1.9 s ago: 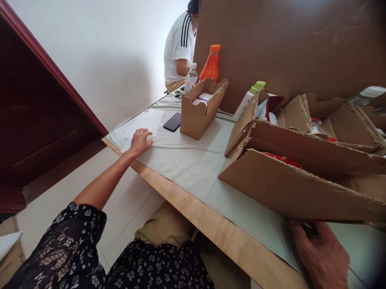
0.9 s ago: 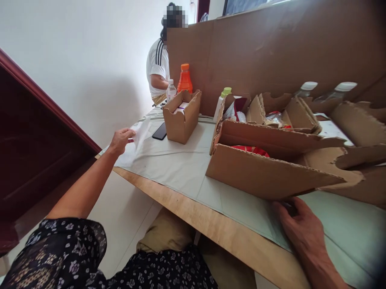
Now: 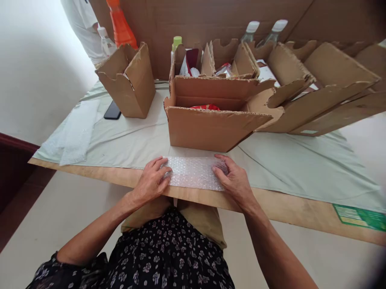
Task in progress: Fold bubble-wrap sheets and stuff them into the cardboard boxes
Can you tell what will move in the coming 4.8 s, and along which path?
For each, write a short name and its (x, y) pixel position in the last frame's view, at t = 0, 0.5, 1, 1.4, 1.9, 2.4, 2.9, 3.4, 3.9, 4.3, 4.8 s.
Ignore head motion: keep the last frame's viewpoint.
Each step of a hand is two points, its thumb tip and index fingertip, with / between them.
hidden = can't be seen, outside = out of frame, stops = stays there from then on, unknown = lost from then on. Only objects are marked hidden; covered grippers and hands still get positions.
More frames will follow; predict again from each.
short bubble-wrap sheet: (193, 173) (193, 172) (196, 172) (193, 173) (192, 175) (191, 171) (195, 177) (192, 176) (186, 168) (186, 168) (166, 181)
left hand: (165, 175)/(170, 171) (178, 179)/(183, 176) (167, 169)/(170, 161) (163, 166)/(164, 164) (164, 167)/(165, 157) (160, 167)/(164, 152) (160, 167)/(163, 168) (155, 184)/(158, 186) (158, 175)/(159, 172) (157, 168)/(153, 165) (147, 154)/(150, 144)
right hand: (218, 167)/(215, 157) (192, 180)/(187, 172) (227, 171)/(224, 164) (222, 172)/(222, 172) (228, 174)/(223, 170) (226, 174)/(219, 166) (235, 181)/(226, 176) (232, 203)/(224, 196) (217, 182)/(212, 171) (212, 165)/(214, 158) (184, 201)/(183, 178)

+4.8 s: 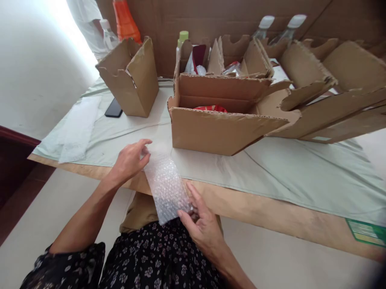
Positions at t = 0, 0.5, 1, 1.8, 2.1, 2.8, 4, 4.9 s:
cardboard box with red snack packets: (218, 120) (218, 120) (218, 120) (218, 120) (218, 120) (218, 120) (228, 114) (224, 114)
short bubble-wrap sheet: (166, 185) (157, 172) (155, 164) (157, 173) (157, 170) (157, 184) hidden (242, 117)
left hand: (147, 155)/(151, 144) (145, 208)/(155, 190) (148, 175)/(149, 163) (146, 179)/(149, 172) (144, 176)/(146, 168) (160, 189)/(158, 183) (186, 129)/(196, 125) (177, 133)/(167, 101)
right hand: (184, 208)/(184, 182) (171, 199)/(168, 186) (169, 187)/(159, 180) (170, 182)/(164, 177) (163, 185)/(157, 180) (169, 194)/(169, 175) unknown

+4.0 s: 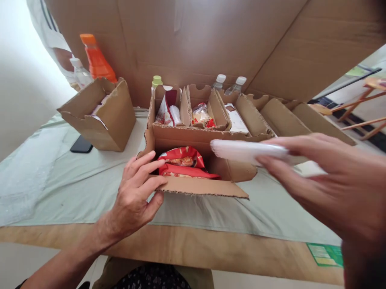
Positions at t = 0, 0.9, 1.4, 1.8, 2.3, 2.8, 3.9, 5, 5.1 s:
cardboard box with red snack packets: (196, 167) (192, 166) (216, 187) (125, 191) (101, 177) (109, 168) (113, 158) (132, 124) (134, 123)
short bubble-wrap sheet: hidden (209, 163) (235, 182) (153, 171) (122, 152) (124, 145) (128, 138) (138, 107) (139, 107)
left hand: (157, 183)/(166, 181) (149, 184)/(135, 154) (172, 217)/(164, 186) (106, 242)/(97, 220) (111, 246)/(81, 222) (123, 238)/(95, 213) (136, 222)/(112, 199) (151, 166)/(138, 146) (150, 165)/(140, 144)

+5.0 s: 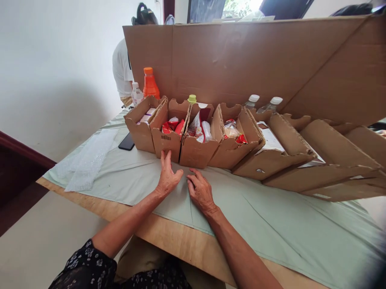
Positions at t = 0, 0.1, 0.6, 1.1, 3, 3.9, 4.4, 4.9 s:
cardboard box with white and purple packs: (145, 124) (145, 124) (146, 124) (138, 170) (209, 175) (221, 170) (218, 173) (213, 178)
long bubble-wrap sheet: (92, 160) (92, 160) (92, 160) (92, 160) (92, 160) (92, 160) (88, 159) (131, 191)
left hand: (180, 171)/(171, 151) (179, 170)/(172, 150) (137, 132)/(141, 125) (144, 181)/(149, 188) (167, 178)/(173, 167) (168, 181)/(170, 170) (83, 184)/(84, 185) (167, 198)/(163, 204)
right hand: (190, 181)/(184, 178) (190, 181)/(184, 178) (189, 181)/(184, 179) (189, 180)/(183, 179) (246, 189)/(231, 182) unknown

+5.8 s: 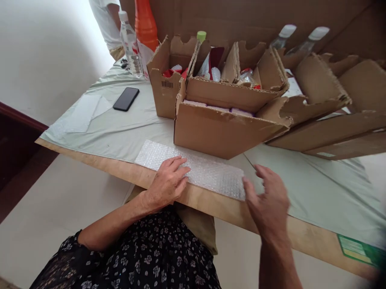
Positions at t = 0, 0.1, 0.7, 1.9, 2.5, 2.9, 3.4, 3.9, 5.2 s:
long bubble-wrap sheet: (192, 169) (190, 166) (192, 169) (191, 177) (166, 171) (153, 152) (154, 151) (154, 159) (149, 169)
left hand: (186, 176)/(193, 171) (186, 175)/(193, 166) (147, 156)/(143, 151) (143, 156)/(144, 141) (159, 178)/(167, 171) (152, 178)/(153, 160) (154, 167)/(150, 149) (148, 184)/(153, 179) (145, 181)/(147, 173)
right hand: (237, 176)/(243, 163) (211, 174)/(209, 162) (242, 179)/(243, 174) (241, 185)/(243, 183) (188, 206)/(179, 204) (173, 167)/(168, 158) (175, 180)/(164, 174) (164, 181)/(157, 178) (161, 182)/(155, 175)

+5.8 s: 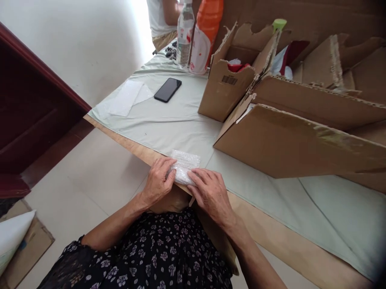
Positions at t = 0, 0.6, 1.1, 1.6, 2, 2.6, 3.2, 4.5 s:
long bubble-wrap sheet: (183, 167) (190, 175) (223, 197) (245, 176) (238, 180) (270, 209) (252, 198) (210, 182)
left hand: (174, 169)/(178, 162) (184, 183)/(184, 170) (225, 204)/(229, 189) (236, 195)/(229, 162) (217, 173)/(218, 155) (230, 195)/(223, 194) (209, 168)/(216, 162) (196, 161)/(202, 151)
right hand: (191, 183)/(185, 175) (194, 186)/(188, 177) (227, 209)/(226, 186) (259, 186)/(254, 173) (260, 188)/(247, 189) (362, 237)/(371, 231) (331, 224)/(324, 219) (226, 192)/(222, 184)

